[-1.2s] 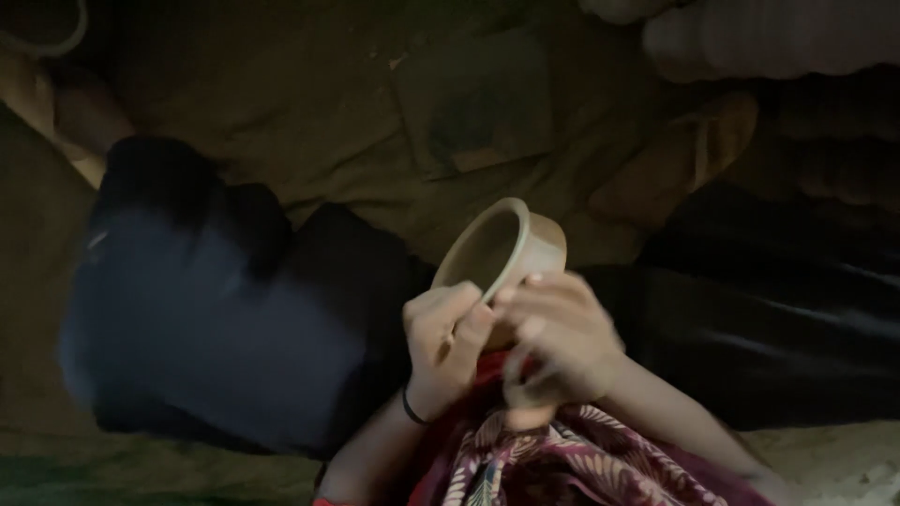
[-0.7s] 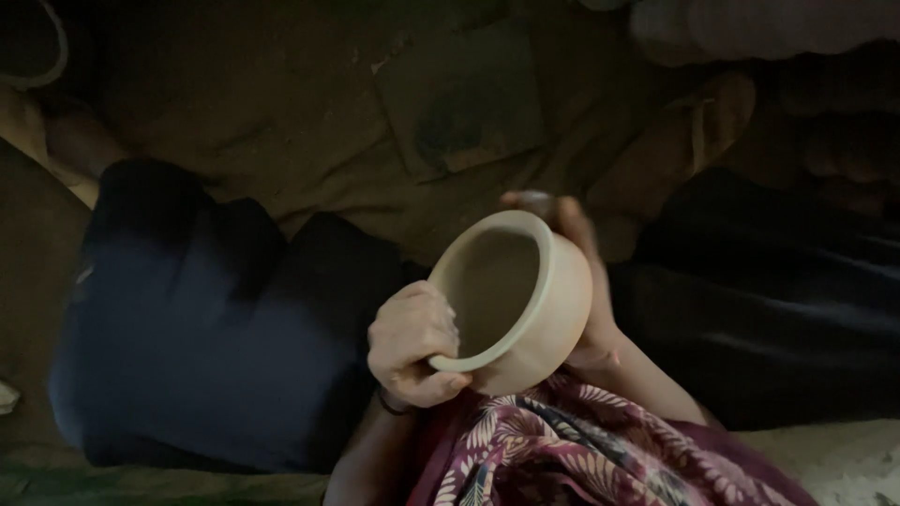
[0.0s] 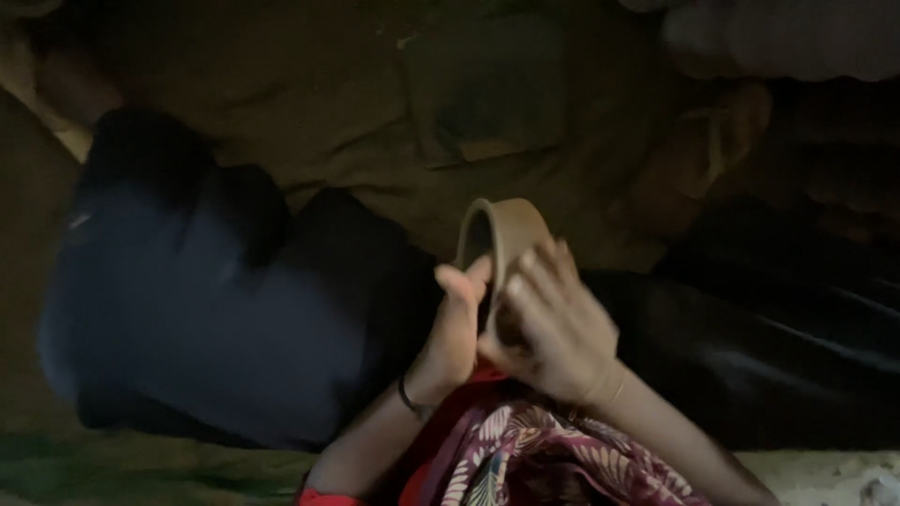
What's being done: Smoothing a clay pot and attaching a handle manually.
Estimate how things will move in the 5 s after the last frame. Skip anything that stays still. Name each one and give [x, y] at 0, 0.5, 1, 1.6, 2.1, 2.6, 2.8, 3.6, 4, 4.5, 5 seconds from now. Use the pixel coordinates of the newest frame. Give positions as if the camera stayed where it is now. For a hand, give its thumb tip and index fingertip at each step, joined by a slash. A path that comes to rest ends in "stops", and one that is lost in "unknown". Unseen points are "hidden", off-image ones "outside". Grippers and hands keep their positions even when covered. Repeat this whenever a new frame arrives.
small clay pot: [506, 267] [501, 278] [533, 270] [527, 278] [489, 242] [485, 247] [494, 250] [490, 244] [488, 246] [507, 245] [494, 252]
metal ring scraper: [508, 327] [508, 339] [549, 183] [560, 218] [630, 173] [596, 282] [578, 293] [541, 315] [541, 312] [609, 199] [604, 266]
left hand: [441, 274]/[523, 249] [440, 253]/[506, 248] [549, 318]/[534, 311] [496, 341]/[494, 324] [398, 222]/[444, 203] [406, 233]/[444, 210] [481, 273]/[453, 222] [404, 246]/[463, 223] [427, 250]/[467, 250] [431, 234]/[468, 214] [407, 222]/[459, 207]
right hand: [477, 341]/[510, 279] [482, 325]/[498, 279] [554, 184]/[526, 169] [541, 207]/[538, 172] [655, 175]/[613, 161] [565, 288]/[590, 233] [541, 298]/[568, 255] [503, 320]/[537, 285] [508, 310]/[543, 273] [622, 210]/[593, 169] [579, 246]/[600, 217]

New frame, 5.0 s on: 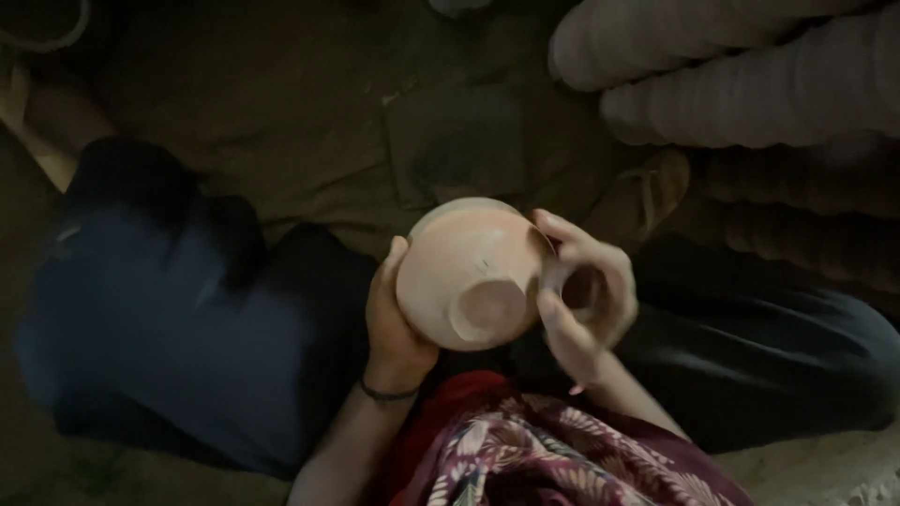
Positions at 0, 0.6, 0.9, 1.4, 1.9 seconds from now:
small clay pot: [474, 274] [487, 323] [491, 297] [530, 178] [512, 214]
metal ring scraper: [577, 288] [565, 352] [523, 277] [684, 192] [677, 311]
left hand: [390, 243]/[440, 232] [441, 269]/[480, 286] [451, 249]/[481, 239] [411, 156]/[465, 128] [389, 137]/[457, 127]
right hand: [554, 269]/[572, 242] [522, 354]/[527, 329] [496, 314]/[494, 281] [656, 183]/[668, 150] [613, 291]/[680, 271]

